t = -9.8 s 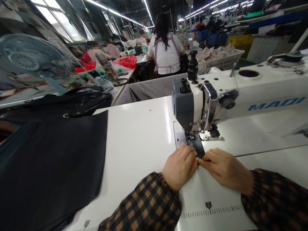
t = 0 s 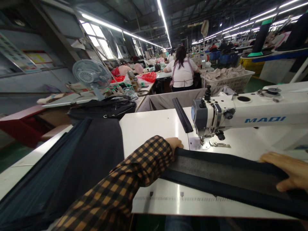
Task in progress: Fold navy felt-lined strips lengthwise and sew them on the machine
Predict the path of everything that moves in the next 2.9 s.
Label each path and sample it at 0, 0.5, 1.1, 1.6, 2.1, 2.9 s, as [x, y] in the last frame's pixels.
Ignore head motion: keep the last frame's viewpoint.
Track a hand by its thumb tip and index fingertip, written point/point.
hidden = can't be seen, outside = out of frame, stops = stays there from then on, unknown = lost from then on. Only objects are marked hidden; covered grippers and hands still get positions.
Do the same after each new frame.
navy felt-lined fabric strip: [226, 176] [227, 184] [218, 195] [222, 189] [220, 192] [225, 195]
left hand: [175, 158]/[179, 153] [172, 168]/[178, 161] [221, 191]/[223, 180] [218, 189]/[225, 179] [209, 179]/[206, 165] [219, 174]/[217, 161]

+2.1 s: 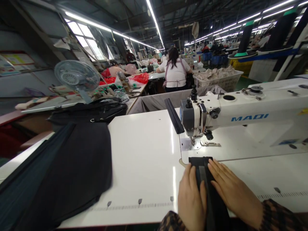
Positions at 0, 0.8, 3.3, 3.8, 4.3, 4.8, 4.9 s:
navy felt-lined fabric strip: [210, 196] [216, 198] [206, 189] [212, 202] [213, 193] [209, 185] [210, 187]
left hand: [199, 182]/[196, 168] [209, 177]/[207, 162] [205, 221]/[204, 210] unknown
right hand: [214, 184]/[208, 167] [214, 181]/[208, 165] [222, 225]/[217, 201] outside [237, 223]/[224, 207] [209, 178]/[201, 163] [208, 180]/[198, 166]

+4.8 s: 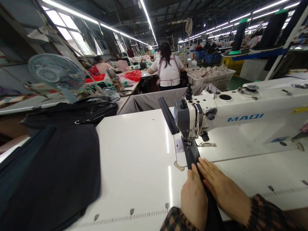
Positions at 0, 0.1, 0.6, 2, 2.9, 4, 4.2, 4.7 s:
navy felt-lined fabric strip: [207, 189] [208, 192] [199, 184] [195, 163] [192, 150] [194, 152] [194, 154] [193, 155]
left hand: [196, 184]/[195, 166] [197, 181]/[196, 165] [192, 174]/[197, 162] [190, 169]/[193, 156] [194, 167]/[195, 155] [196, 181]/[201, 175] [199, 174]/[197, 169] [197, 173]/[195, 154]
right hand: [206, 182]/[198, 166] [205, 184]/[195, 169] [204, 188]/[197, 172] [202, 174]/[194, 160] [201, 175]/[193, 161] [208, 181]/[197, 169] [208, 181]/[200, 171] [202, 173]/[194, 160]

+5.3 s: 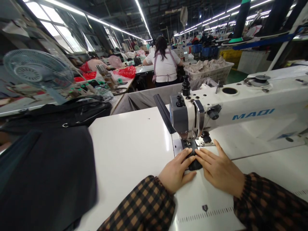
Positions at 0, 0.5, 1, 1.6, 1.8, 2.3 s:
navy felt-lined fabric strip: [193, 151] [192, 150] [193, 150] [191, 151] [190, 147] [170, 110]
left hand: [194, 173]/[197, 159] [190, 167]/[196, 157] [190, 165]/[196, 159] [189, 171]/[194, 165] [187, 162]/[192, 156] [185, 152]/[188, 150]
right hand: [203, 167]/[195, 157] [203, 164]/[197, 165] [203, 164]/[199, 165] [200, 167]/[196, 167] [197, 158]/[195, 158] [198, 158]/[191, 155]

